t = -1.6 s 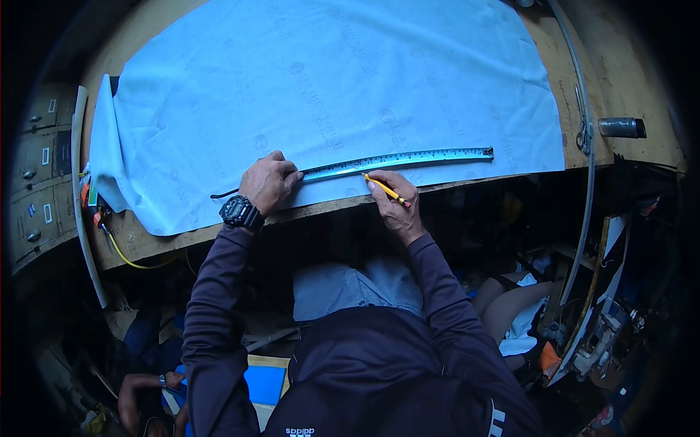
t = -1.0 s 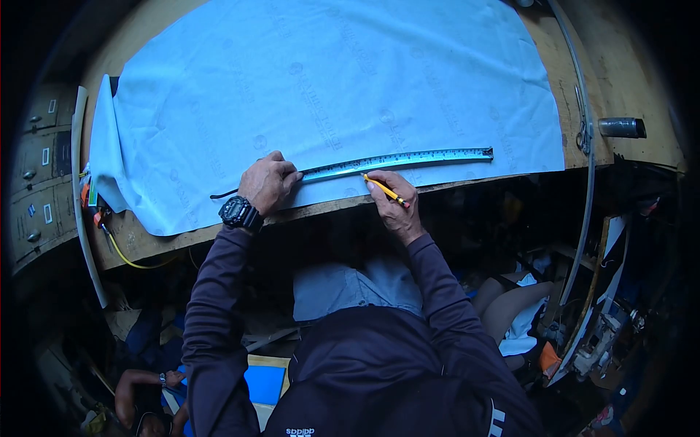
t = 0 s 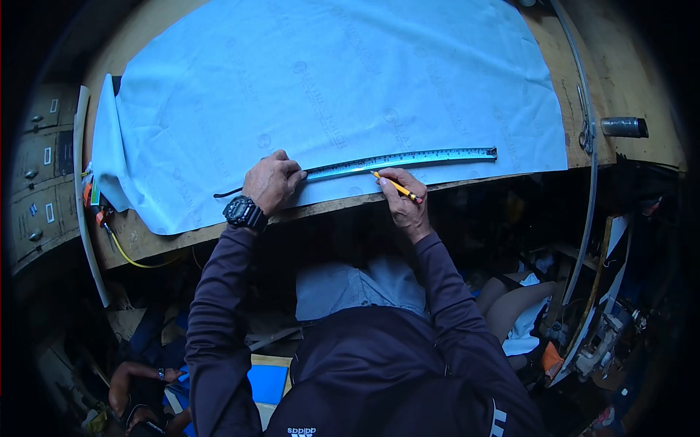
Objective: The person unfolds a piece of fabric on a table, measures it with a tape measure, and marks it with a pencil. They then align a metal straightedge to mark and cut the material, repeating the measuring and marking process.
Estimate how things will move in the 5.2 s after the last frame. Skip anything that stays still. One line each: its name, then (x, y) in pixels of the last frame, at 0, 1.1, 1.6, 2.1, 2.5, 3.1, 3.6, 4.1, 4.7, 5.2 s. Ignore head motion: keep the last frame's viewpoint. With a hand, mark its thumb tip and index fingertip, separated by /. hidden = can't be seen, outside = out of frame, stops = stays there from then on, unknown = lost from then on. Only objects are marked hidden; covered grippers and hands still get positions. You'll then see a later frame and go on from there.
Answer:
yellow tape measure: (386, 161) (385, 161) (385, 161) (391, 165) (395, 167) (413, 178) (403, 177) (390, 179) stops
yellow pencil: (397, 187) (395, 186) (395, 187) (395, 187) (414, 203) (519, 188) (511, 176) stops
right hand: (382, 180)/(381, 175) (381, 181)/(380, 175) (381, 182)/(381, 175) (381, 182)/(381, 175) (401, 190)/(399, 182) (508, 172)/(512, 169) (500, 164)/(504, 162) stops

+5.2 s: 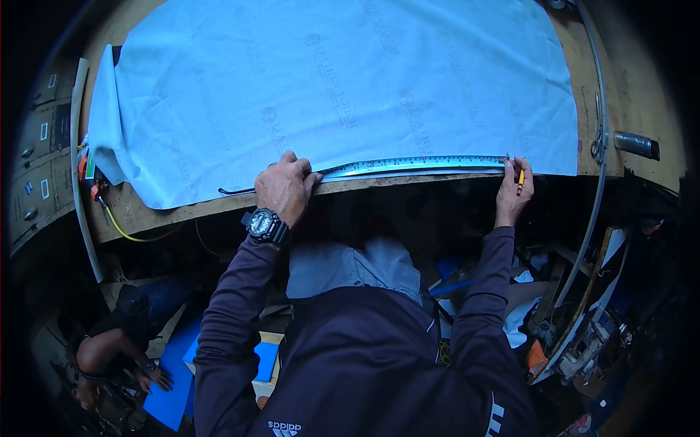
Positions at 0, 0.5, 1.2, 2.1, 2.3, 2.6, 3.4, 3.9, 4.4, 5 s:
yellow tape measure: (401, 164) (401, 164) hidden (394, 136) (394, 137) (395, 141) (257, 170) (259, 167) (259, 168) (239, 174)
yellow pencil: (521, 179) (402, 192) (393, 187) (391, 186) (391, 185) (389, 185) (300, 259) (294, 257) (286, 257) (252, 232)
right hand: (511, 163)/(516, 157) (388, 183)/(381, 178) (377, 179)/(376, 176) (376, 178)/(375, 176) (376, 177)/(374, 175) (376, 183)/(377, 182) (290, 249)/(292, 245) (285, 248)/(288, 244) (277, 247)/(280, 243) (240, 223)/(242, 219)

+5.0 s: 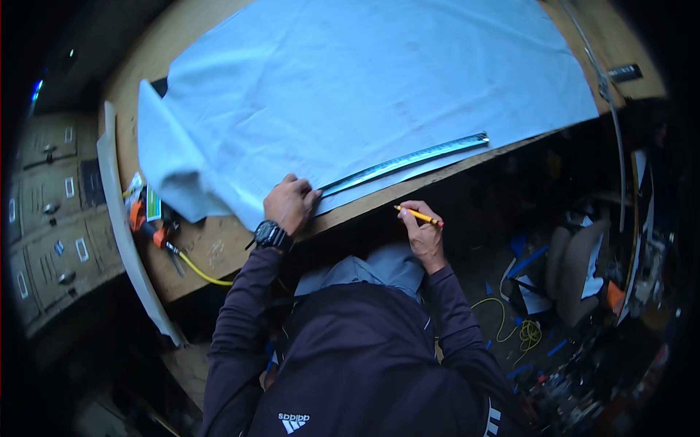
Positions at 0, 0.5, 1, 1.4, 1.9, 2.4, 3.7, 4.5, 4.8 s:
yellow tape measure: (388, 165) (385, 166) (386, 165) (387, 165) (386, 169) (284, 126) (246, 204) (265, 201) (292, 184)
yellow pencil: (419, 215) (392, 189) (383, 192) (383, 191) (385, 193) (391, 190) hidden hidden hidden
small green and white box: (153, 203) (153, 203) (153, 203) (153, 203) (153, 203) (153, 203) (134, 203) (131, 190) (131, 190)
left hand: (318, 191)/(308, 194) (317, 192)/(308, 194) (317, 191)/(308, 193) (318, 191)/(308, 193) (318, 193)/(309, 196) (277, 199)/(283, 198) (141, 202)/(126, 213) (140, 214)/(132, 204) (160, 180)/(153, 180)
right hand: (404, 210)/(402, 207) (373, 186)/(372, 185) (367, 190)/(368, 186) (366, 189)/(368, 186) (369, 190)/(370, 190) (367, 189)/(361, 189) (245, 208)/(245, 211) (263, 202)/(262, 208) (290, 185)/(285, 190)

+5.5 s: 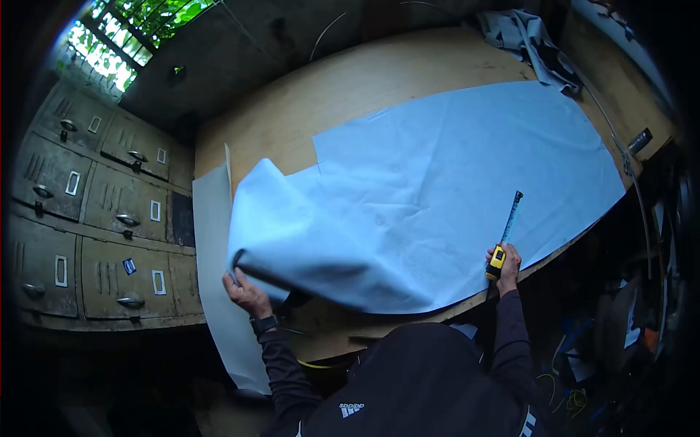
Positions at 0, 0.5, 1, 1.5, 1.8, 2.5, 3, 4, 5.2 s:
yellow tape measure: (502, 245) (501, 246) (495, 250) (448, 291) (468, 290) (426, 293) (425, 296) (415, 303) (415, 303)
yellow pencil: hidden hidden hidden (464, 308) (499, 292) (480, 347) (471, 348) (422, 314) (420, 317)
light blue fabric sheet: (427, 197) (420, 206) (414, 214) stops
left hand: (235, 268)/(231, 268) (244, 299)/(237, 298) (308, 280)/(301, 265) (453, 315)/(439, 287) (415, 330)/(412, 324) (364, 320)/(358, 320) stops
right hand: (505, 242)/(498, 246) (505, 242)/(498, 246) (497, 246)/(490, 249) (450, 296)/(442, 300) (488, 276)/(479, 286) (474, 340)/(470, 336) (465, 342)/(463, 340) (410, 316)/(409, 314) (409, 318)/(407, 315)

